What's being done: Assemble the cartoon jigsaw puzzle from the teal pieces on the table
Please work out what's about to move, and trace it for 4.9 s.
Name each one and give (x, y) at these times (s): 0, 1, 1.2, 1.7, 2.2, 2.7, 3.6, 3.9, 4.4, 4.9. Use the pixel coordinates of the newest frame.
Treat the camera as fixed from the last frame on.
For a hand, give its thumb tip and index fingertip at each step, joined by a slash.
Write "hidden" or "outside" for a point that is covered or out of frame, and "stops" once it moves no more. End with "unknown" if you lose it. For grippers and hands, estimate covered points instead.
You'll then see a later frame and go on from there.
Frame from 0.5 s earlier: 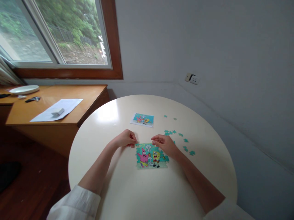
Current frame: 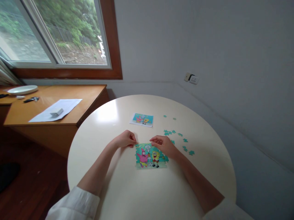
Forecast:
left hand: (137, 144)/(135, 144) (137, 145)/(135, 143) (137, 145)/(134, 143) (136, 145)/(134, 144) (137, 145)/(133, 143) (140, 140)/(133, 141) (130, 125)/(125, 130) stops
right hand: (151, 143)/(150, 142) (151, 147)/(149, 146) (151, 147)/(149, 146) (151, 147)/(149, 146) (151, 143)/(150, 142) (155, 140)/(153, 141) (175, 130)/(171, 125) (178, 132)/(171, 128) (183, 131)/(178, 124) (181, 131)/(178, 124)

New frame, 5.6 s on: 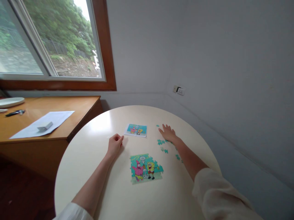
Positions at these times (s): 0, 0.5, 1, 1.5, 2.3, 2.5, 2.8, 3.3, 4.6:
teal edge puzzle piece: hidden hidden hidden hidden hidden hidden (173, 150) (172, 148) (141, 149)
bunch of loose teal puzzle pieces: (164, 146) (164, 145) (166, 152) (170, 155) (166, 155) stops
left hand: (124, 136)/(121, 141) (124, 136)/(121, 141) (125, 137)/(121, 142) (125, 137)/(122, 142) (125, 137)/(122, 142) (126, 138)/(123, 143) (126, 138)/(123, 143) (127, 138)/(124, 143) (142, 153)/(145, 148)
right hand: (160, 129)/(163, 125) (156, 130)/(157, 126) (163, 152)/(159, 145) (174, 157)/(177, 146) (173, 151)/(171, 148) (173, 151)/(172, 149) (173, 151)/(173, 148) (172, 148)/(171, 147) (142, 148)/(144, 148)

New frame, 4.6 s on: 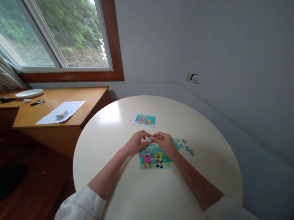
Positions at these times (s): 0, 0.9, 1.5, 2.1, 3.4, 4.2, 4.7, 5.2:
teal edge puzzle piece: (149, 139) (137, 145) stops
left hand: (150, 143)/(153, 137) (138, 151)/(136, 147) (137, 153)/(136, 147) (137, 149)/(136, 147) (135, 146)/(134, 147) (135, 147)/(135, 148) (135, 146)/(136, 148) (145, 136)/(141, 144)
right hand: (151, 138)/(152, 137) (149, 143)/(146, 143) (149, 144)/(146, 143) (149, 144)/(146, 144) (149, 143)/(146, 144) (149, 144)/(146, 144) (150, 143)/(146, 144) (155, 136)/(152, 136)

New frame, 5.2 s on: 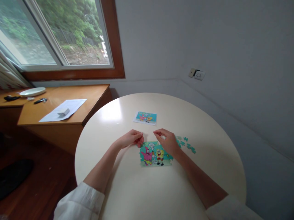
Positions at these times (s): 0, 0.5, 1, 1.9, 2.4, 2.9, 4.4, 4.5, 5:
partly assembled cartoon jigsaw puzzle: (155, 154) (155, 154) (154, 152) (149, 145) stops
teal puzzle piece: hidden hidden hidden hidden hidden (174, 137) (166, 129) (166, 129) (163, 129)
left hand: (145, 133)/(142, 142) (152, 139)/(150, 133) (162, 156)/(157, 140) (148, 136)/(148, 130) (138, 128)/(140, 130) (134, 127)/(136, 130) (137, 129)/(139, 131) (138, 130)/(139, 131) (142, 131)/(143, 133)
right hand: (156, 134)/(153, 134) (163, 128)/(160, 128) (176, 125)/(172, 124) (169, 137)/(168, 138) (179, 129)/(172, 129) (173, 137)/(173, 136) (166, 129)/(167, 127) (166, 129)/(167, 127) (164, 129)/(165, 129)

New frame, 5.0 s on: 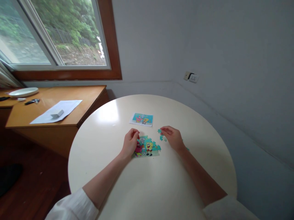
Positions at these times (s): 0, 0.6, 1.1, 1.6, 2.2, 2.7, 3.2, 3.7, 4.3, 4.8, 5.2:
teal puzzle piece: (159, 131) (151, 135) (149, 137) stops
left hand: (138, 133)/(140, 134) (140, 134)/(142, 136) (141, 135)/(142, 136) (141, 135)/(142, 136) (141, 135)/(142, 136) (141, 134)/(142, 136) (141, 135)/(142, 136) (131, 128)/(133, 129) (123, 126)/(124, 126) (128, 129)/(129, 129) (130, 132)/(131, 132)
right hand: (160, 130)/(161, 130) (153, 134)/(150, 135) (153, 136)/(148, 136) (153, 136)/(148, 137) (153, 137)/(148, 138) (154, 137)/(148, 137) (155, 137)/(149, 139) (164, 134)/(155, 133) (170, 134)/(165, 138) (179, 130)/(174, 132) (183, 130)/(179, 132)

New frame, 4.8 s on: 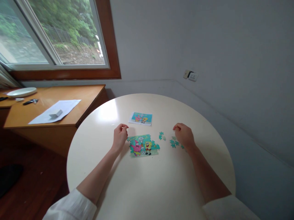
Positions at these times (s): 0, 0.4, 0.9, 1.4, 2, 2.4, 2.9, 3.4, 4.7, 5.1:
gray-backed puzzle piece: (164, 138) (164, 138) (164, 138) (164, 138) (163, 139) (163, 140) (163, 145) stops
right hand: (179, 129)/(174, 131) (182, 129)/(178, 131) (166, 139)/(164, 136) (166, 140)/(164, 138) (165, 141)/(164, 139) (164, 141)/(164, 140) (164, 136)/(164, 139) (165, 136)/(162, 134) (174, 139)/(174, 138) (174, 140)/(174, 138)

